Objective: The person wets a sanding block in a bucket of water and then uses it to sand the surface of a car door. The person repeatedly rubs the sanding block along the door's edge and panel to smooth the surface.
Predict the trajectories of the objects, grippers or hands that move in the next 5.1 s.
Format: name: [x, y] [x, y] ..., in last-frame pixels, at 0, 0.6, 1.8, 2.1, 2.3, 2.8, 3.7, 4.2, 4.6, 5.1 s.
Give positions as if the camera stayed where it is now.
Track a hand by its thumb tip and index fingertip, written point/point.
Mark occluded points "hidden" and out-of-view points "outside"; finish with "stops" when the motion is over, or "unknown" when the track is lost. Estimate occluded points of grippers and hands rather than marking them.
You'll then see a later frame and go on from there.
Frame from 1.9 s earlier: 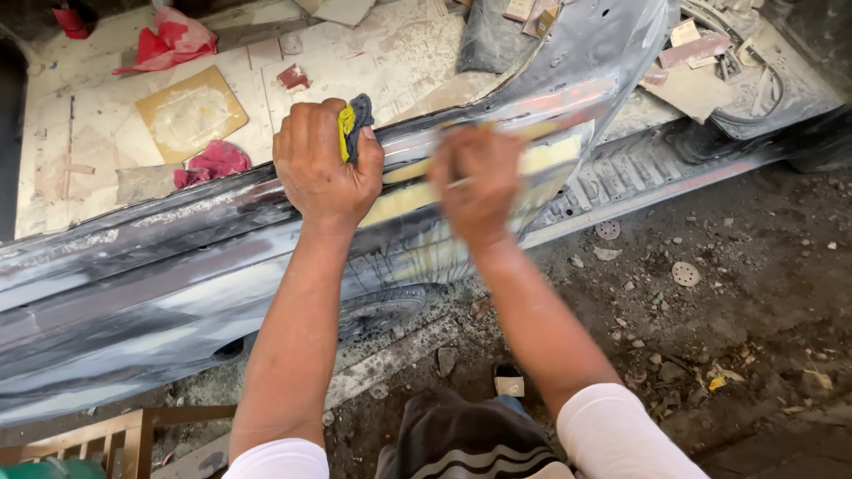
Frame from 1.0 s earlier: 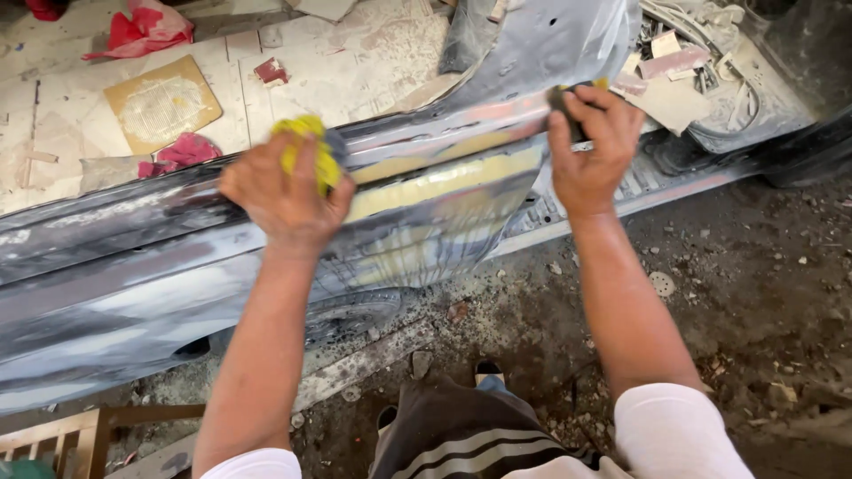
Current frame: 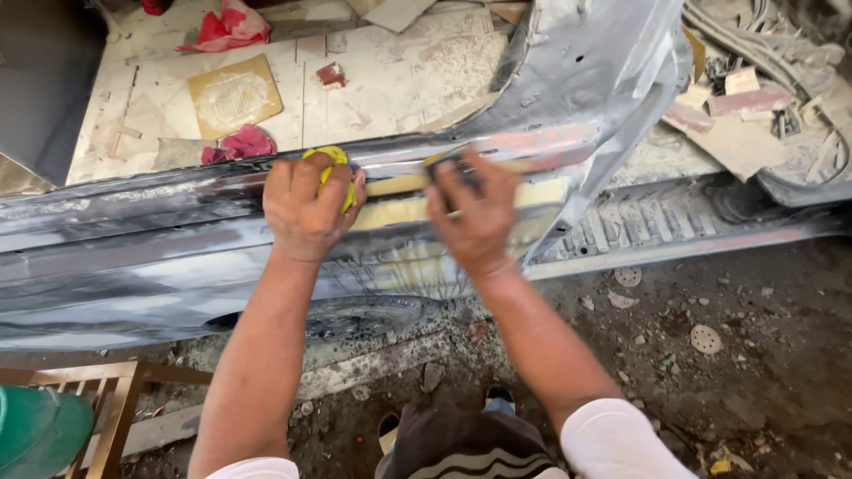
yellow and grey sponge cloth: [330, 173] [393, 213] [393, 226] [392, 224] [395, 222] [394, 254] [399, 263] [403, 258] [422, 256] [353, 213]
black sanding block: [453, 176] [458, 173] [415, 189] [493, 204] [474, 219] [425, 229] [423, 233] [428, 231] [450, 229] [511, 189]
left hand: [358, 174]/[346, 169] [414, 230]/[407, 217] [409, 228]/[396, 215] [406, 224]/[395, 215] [411, 223]/[399, 214] [424, 256]/[426, 248] [420, 250]/[423, 248] [423, 243]/[426, 248] [450, 245]/[454, 242] [372, 202]/[357, 192]
right hand: [433, 187]/[446, 162] [444, 178]/[456, 157] [413, 192]/[422, 174] [481, 216]/[488, 199] [469, 237]/[473, 219] [419, 249]/[422, 224] [437, 216]/[437, 206] [428, 267]/[435, 213] [454, 264]/[449, 217] [491, 208]/[510, 183]

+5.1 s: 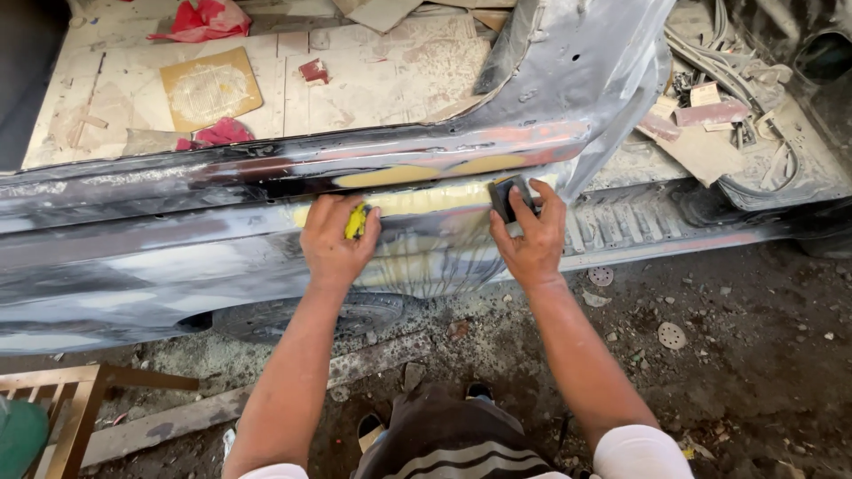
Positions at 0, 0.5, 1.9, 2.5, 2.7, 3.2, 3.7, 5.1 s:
black sanding block: [510, 197] [523, 198] [386, 211] [390, 216] [530, 190] [507, 198] [435, 203] [454, 204]
left hand: [375, 210]/[359, 200] [366, 208]/[352, 200] [364, 203]/[353, 199] stops
right hand: [490, 215]/[509, 191] [506, 208]/[519, 191] [381, 237]/[381, 217] [387, 232]/[387, 213] [512, 200]/[522, 182] [488, 203]/[496, 189] [421, 225]/[425, 206] [435, 216]/[444, 202]

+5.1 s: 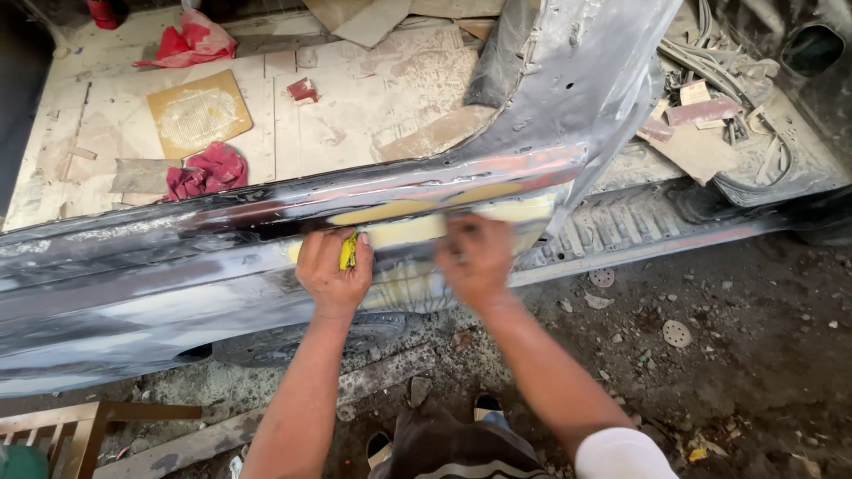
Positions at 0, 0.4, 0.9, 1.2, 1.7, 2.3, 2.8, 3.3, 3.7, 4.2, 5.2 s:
yellow and grey sponge cloth: [347, 251] [346, 251] [346, 253] [350, 255] [347, 258] [344, 264] [333, 269] stops
black sanding block: [458, 232] [543, 212] [507, 225] [406, 248] [474, 234] [430, 244] [486, 237] [489, 235] [497, 238] [504, 238] [406, 259]
left hand: [363, 234]/[351, 230] [361, 235]/[351, 231] [360, 238]/[350, 232] [364, 239]/[354, 235] [361, 241]/[350, 237] [358, 250]/[347, 246] [349, 257]/[337, 256] [346, 258]/[336, 255] [341, 259]/[333, 256] [341, 255]/[333, 253] [345, 252]/[335, 252]
right hand: [440, 244]/[448, 229] [525, 223]/[535, 206] [485, 237]/[491, 218] [394, 261]/[395, 243] [452, 241]/[460, 227] [414, 254]/[420, 242] [467, 243]/[477, 230] [469, 243]/[479, 229] [476, 243]/[485, 229] [486, 242]/[495, 232] [401, 275]/[398, 261]

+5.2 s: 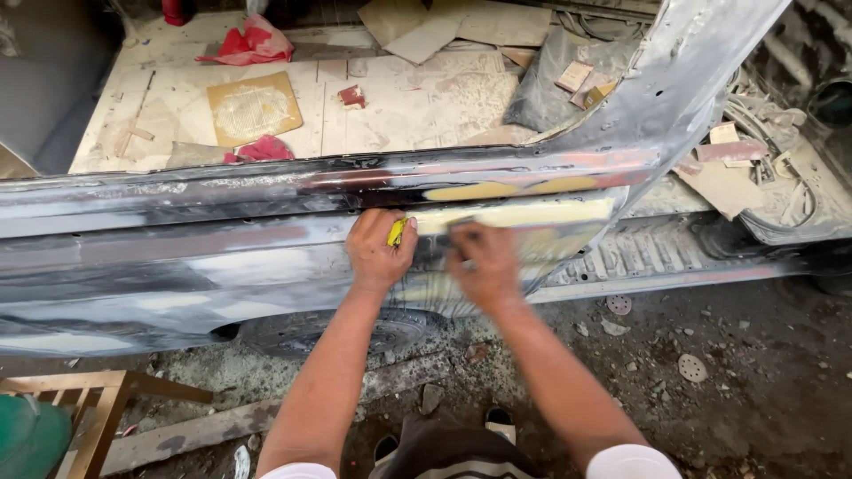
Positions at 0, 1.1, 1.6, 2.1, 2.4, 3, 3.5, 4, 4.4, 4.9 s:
yellow and grey sponge cloth: [395, 233] [396, 230] [388, 227] [392, 226] [392, 225] [405, 225] [409, 222] [552, 229] [600, 214] [600, 209]
black sanding block: [462, 236] [441, 236] [433, 230] [510, 223] [601, 207] [607, 205] [605, 196] [597, 214] [622, 208] [648, 169]
left hand: [413, 220]/[403, 219] [411, 217]/[402, 218] [404, 214]/[396, 214] [407, 210]/[399, 210] [407, 210]/[399, 210] [421, 210]/[411, 209] [424, 207]/[414, 205] [565, 224]/[553, 213] [612, 210]/[607, 191] [612, 206]/[599, 196]
right hand: [455, 250]/[455, 236] [436, 250]/[436, 234] [424, 241]/[427, 225] [493, 232]/[498, 224] [585, 215]/[593, 200] [592, 211]/[604, 196] [590, 212]/[599, 193] [594, 225]/[595, 207] [617, 225]/[619, 206] [635, 184]/[636, 166]

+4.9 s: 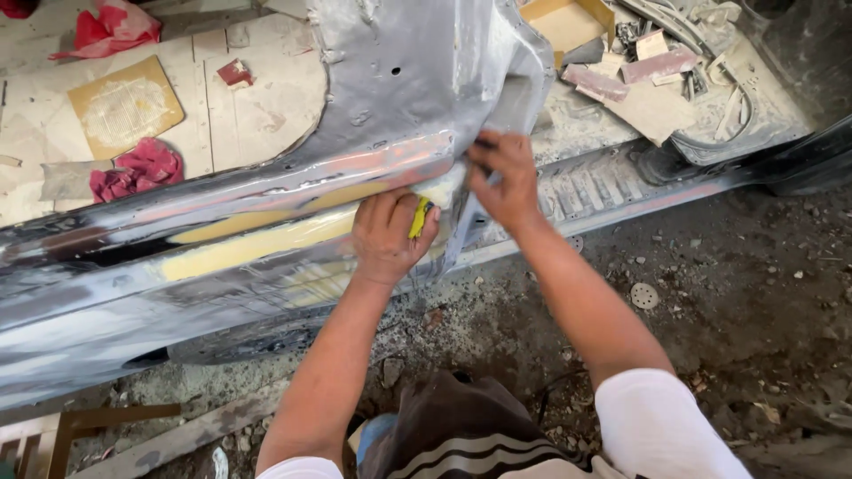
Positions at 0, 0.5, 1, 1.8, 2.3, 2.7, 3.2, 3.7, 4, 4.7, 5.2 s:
black sanding block: [479, 156] [477, 170] [454, 205] [454, 210] [485, 167] [488, 165] [457, 200] [479, 177] [462, 201] [466, 194] [483, 156]
right hand: [471, 174]/[463, 156] [475, 182]/[469, 159] [452, 215]/[447, 201] [455, 230]/[448, 216] [473, 190]/[468, 169] [477, 182]/[474, 159] [464, 204]/[462, 186] [470, 198]/[462, 180] [463, 221]/[455, 205] [465, 211]/[458, 191] [479, 167]/[477, 148]

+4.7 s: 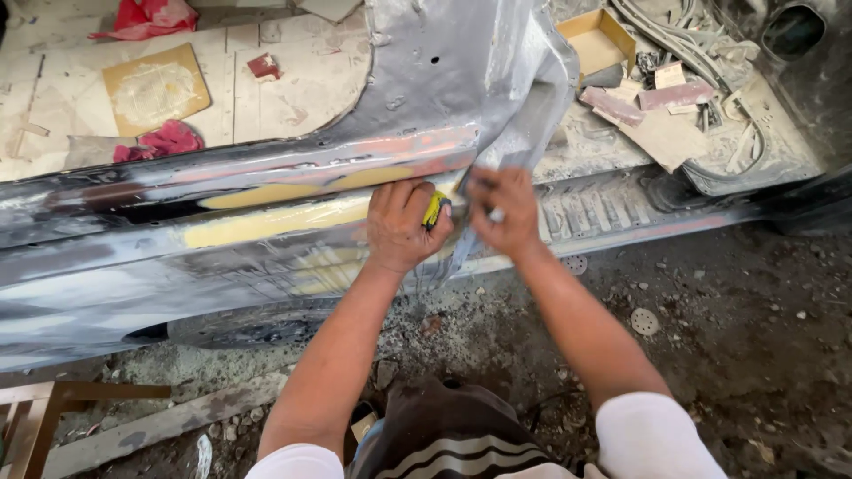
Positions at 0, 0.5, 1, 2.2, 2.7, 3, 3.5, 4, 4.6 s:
yellow and grey sponge cloth: [434, 209] [435, 209] [433, 209] hidden hidden hidden [357, 221] [358, 221] [402, 210]
black sanding block: [477, 190] [497, 156] [465, 201] [554, 177] [577, 177] [547, 176] [459, 188] [503, 153] [493, 170]
left hand: [446, 207]/[431, 187] [449, 207]/[434, 188] [448, 207]/[433, 189] [518, 187]/[516, 180] [507, 172]/[504, 160] [409, 211]/[416, 194] [361, 209]/[356, 197] [362, 211]/[356, 196] [408, 204]/[401, 193]
right hand: [474, 207]/[469, 187] [492, 166]/[492, 148] [468, 213]/[463, 199] [552, 189]/[553, 173] [578, 188]/[579, 172] [545, 185]/[546, 171] [460, 210]/[457, 193] [497, 161]/[497, 144] [490, 181]/[484, 167]

